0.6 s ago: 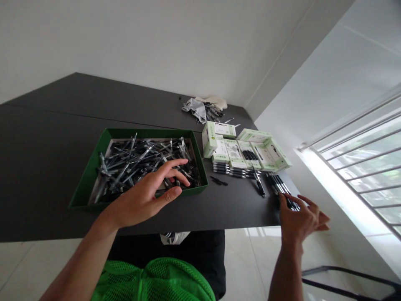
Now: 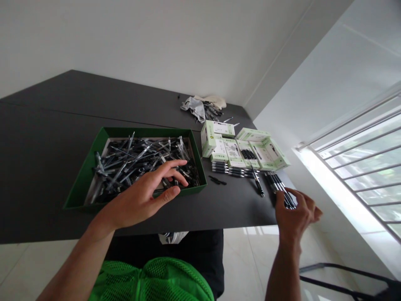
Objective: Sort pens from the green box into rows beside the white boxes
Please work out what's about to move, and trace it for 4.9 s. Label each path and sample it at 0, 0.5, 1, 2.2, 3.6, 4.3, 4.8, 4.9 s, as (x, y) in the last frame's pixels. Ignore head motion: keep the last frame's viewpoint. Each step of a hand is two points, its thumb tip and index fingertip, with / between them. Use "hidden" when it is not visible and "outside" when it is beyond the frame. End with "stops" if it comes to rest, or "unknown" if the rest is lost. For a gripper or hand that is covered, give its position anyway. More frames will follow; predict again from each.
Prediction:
bunch of black pens: (282, 191) (271, 187) stops
left hand: (181, 188)/(186, 165) (181, 189)/(189, 172) (181, 188)/(189, 176) (142, 168)/(149, 170) (151, 137)/(156, 137) (147, 141)/(152, 146) (139, 137)/(114, 142) (142, 143)/(117, 145)
right hand: (281, 191)/(284, 189) (237, 162)/(233, 159) (236, 157)/(232, 156) (261, 170)/(256, 164) (282, 183)/(277, 178) (231, 174)/(226, 174) (170, 179)/(166, 172) (168, 177)/(165, 173)

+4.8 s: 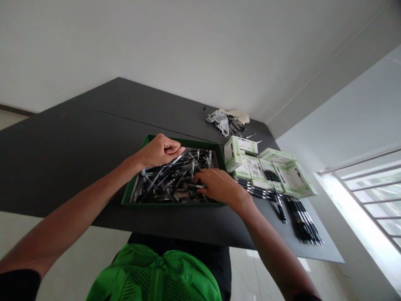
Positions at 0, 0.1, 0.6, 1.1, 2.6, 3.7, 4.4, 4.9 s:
clear and black pen cap: hidden hidden (175, 163) (176, 164) (176, 152) (173, 130) (171, 128) (175, 140)
left hand: (184, 150)/(165, 152) (184, 155)/(166, 155) (188, 172)/(175, 169) (187, 172)/(175, 170) (185, 153)/(186, 157) (181, 135)/(179, 130) (177, 133)/(176, 127) (185, 142)/(183, 141)
right hand: (199, 190)/(195, 182) (197, 187)/(195, 183) (190, 181)/(186, 171) (203, 182)/(195, 191) (264, 171)/(265, 171) (189, 154)/(186, 156) (193, 165)/(191, 164) (208, 144)/(203, 145)

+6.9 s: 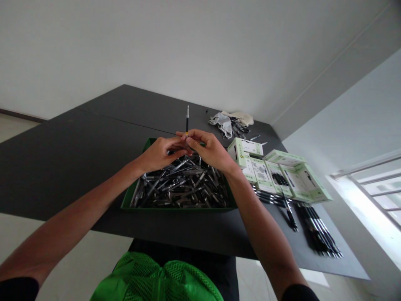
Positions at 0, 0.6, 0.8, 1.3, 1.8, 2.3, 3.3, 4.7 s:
black pen refill: (187, 125) (187, 140) (181, 133) (173, 132) (165, 140) (161, 136) (165, 141) (165, 140)
clear and black pen cap: hidden hidden hidden (278, 178) (277, 150) (180, 137) hidden hidden
left hand: (190, 153)/(192, 148) (188, 150)/(191, 146) (184, 143)/(186, 142) (176, 137)/(176, 142) (180, 139)/(191, 138) (178, 138)/(189, 131) (183, 142)/(184, 149) (182, 142)/(185, 148)
right hand: (183, 138)/(181, 144) (186, 135)/(181, 132) (245, 118)/(240, 112) (278, 176)/(277, 176) (274, 157)/(275, 155) (173, 140)/(173, 143) (187, 186)/(177, 192) (176, 180)/(168, 185)

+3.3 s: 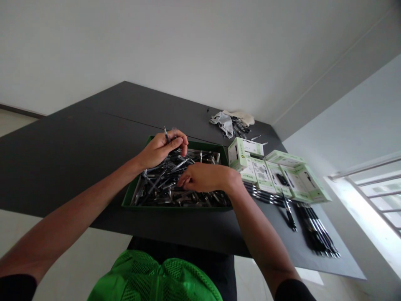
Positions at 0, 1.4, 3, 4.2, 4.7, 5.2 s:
right hand: (188, 185)/(178, 191) (177, 178)/(169, 183) unknown

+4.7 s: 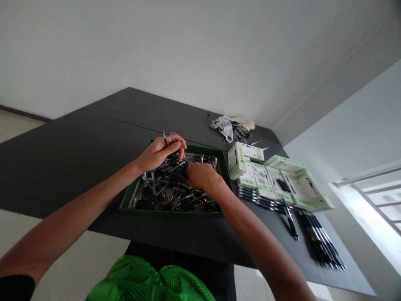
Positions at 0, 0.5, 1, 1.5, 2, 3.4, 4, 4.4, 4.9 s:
black pen refill: (166, 142) (165, 141) (165, 141) (174, 141) (175, 145) (172, 140) (172, 141) (172, 142) (167, 143)
black pen refill: hidden (192, 165) (197, 140) (198, 135) (185, 140) (178, 137) (178, 138) (178, 138) (174, 139)
clear and black pen cap: hidden hidden hidden hidden hidden hidden (283, 182) (282, 174) (191, 141)
left hand: (183, 144)/(185, 150) (183, 143)/(184, 149) (183, 143)/(184, 149) (185, 146)/(191, 144) (187, 149)/(187, 158) (182, 144)/(182, 150) stops
right hand: (189, 178)/(189, 176) (189, 167)/(190, 168) (196, 142)/(197, 148) (198, 135)/(194, 131) (201, 134)/(192, 125) (250, 134)/(238, 133) (279, 182)/(279, 181) (280, 178)/(280, 177) (191, 149)/(193, 148)

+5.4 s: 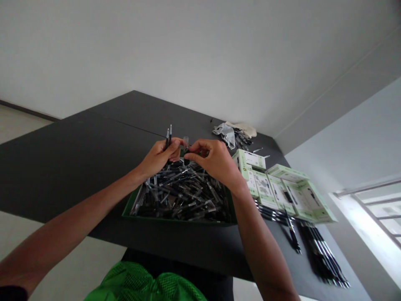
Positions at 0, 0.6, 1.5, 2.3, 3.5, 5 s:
black pen refill: (167, 141) (174, 146) (168, 140) (169, 141) (177, 152) (179, 151)
black pen refill: (170, 139) (176, 144) (169, 138) (171, 139) (181, 149) (184, 150)
black pen refill: hidden hidden hidden (193, 173) (202, 143) (186, 148)
left hand: (182, 141)/(186, 150) (188, 150)/(193, 152) (183, 141)/(183, 149) (183, 142)/(184, 149) (191, 155)/(194, 158) (191, 156)/(188, 164)
right hand: (185, 155)/(188, 156) (181, 159)/(189, 163) (199, 181)/(196, 179) (195, 177)/(192, 178) (219, 132)/(223, 137) unknown

